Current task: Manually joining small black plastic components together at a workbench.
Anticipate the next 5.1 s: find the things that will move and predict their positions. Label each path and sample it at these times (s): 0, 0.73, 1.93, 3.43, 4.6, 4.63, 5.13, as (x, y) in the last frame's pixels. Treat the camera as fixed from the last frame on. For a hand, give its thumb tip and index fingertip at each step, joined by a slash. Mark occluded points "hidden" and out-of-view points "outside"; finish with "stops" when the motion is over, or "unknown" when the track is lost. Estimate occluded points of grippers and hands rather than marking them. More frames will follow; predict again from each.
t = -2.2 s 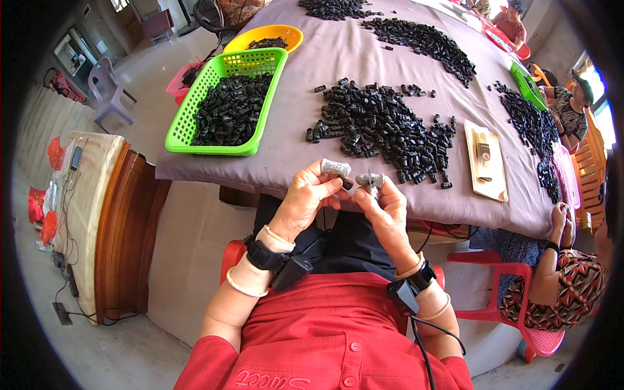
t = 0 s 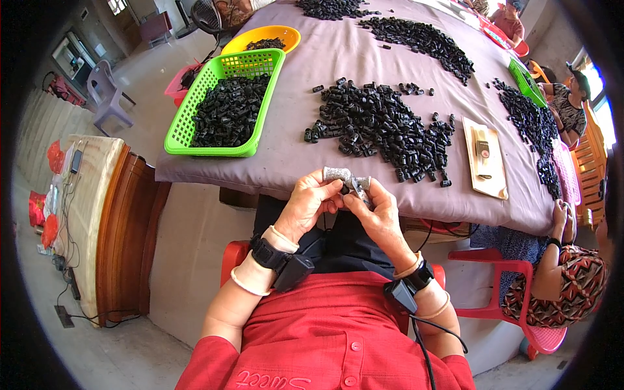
small metal trimming knife: (360, 192) (357, 193) (356, 195) (350, 189) (370, 202) stops
left hand: (340, 180)/(346, 178) (339, 179)/(345, 179) (339, 180)/(345, 177) (328, 173)/(337, 166) (344, 181)/(348, 172) (344, 182)/(348, 173) (347, 184)/(354, 172)
right hand: (347, 198)/(353, 196) (344, 199)/(352, 197) (344, 201)/(351, 193) (349, 196)/(351, 198) (354, 192)/(355, 187) (354, 192)/(355, 187) (364, 186)/(357, 183)

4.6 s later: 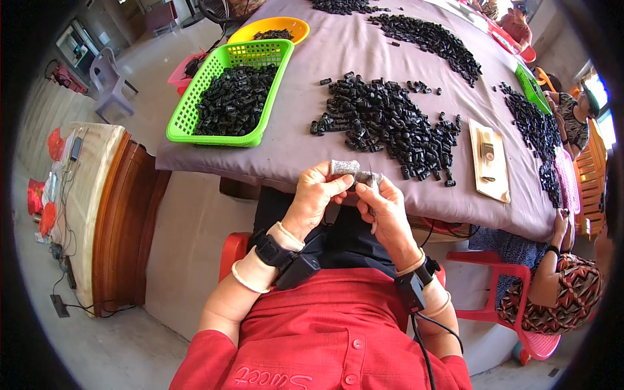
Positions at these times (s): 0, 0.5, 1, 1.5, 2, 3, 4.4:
small black plastic component: (353, 183) (357, 181) (347, 177) stops
small metal trimming knife: (374, 198) (375, 195) (374, 204) (351, 188) stops
left hand: (349, 176)/(354, 167) (352, 178)/(360, 167) (342, 171)/(349, 160) (336, 165)/(346, 155) (338, 165)/(347, 157) (339, 168)/(348, 162) (339, 169)/(350, 163)
right hand: (359, 187)/(360, 182) (369, 182)/(362, 178) (370, 180)/(360, 179) (352, 195)/(348, 183) (350, 196)/(348, 184) (351, 194)/(349, 192) (349, 193)/(352, 195)

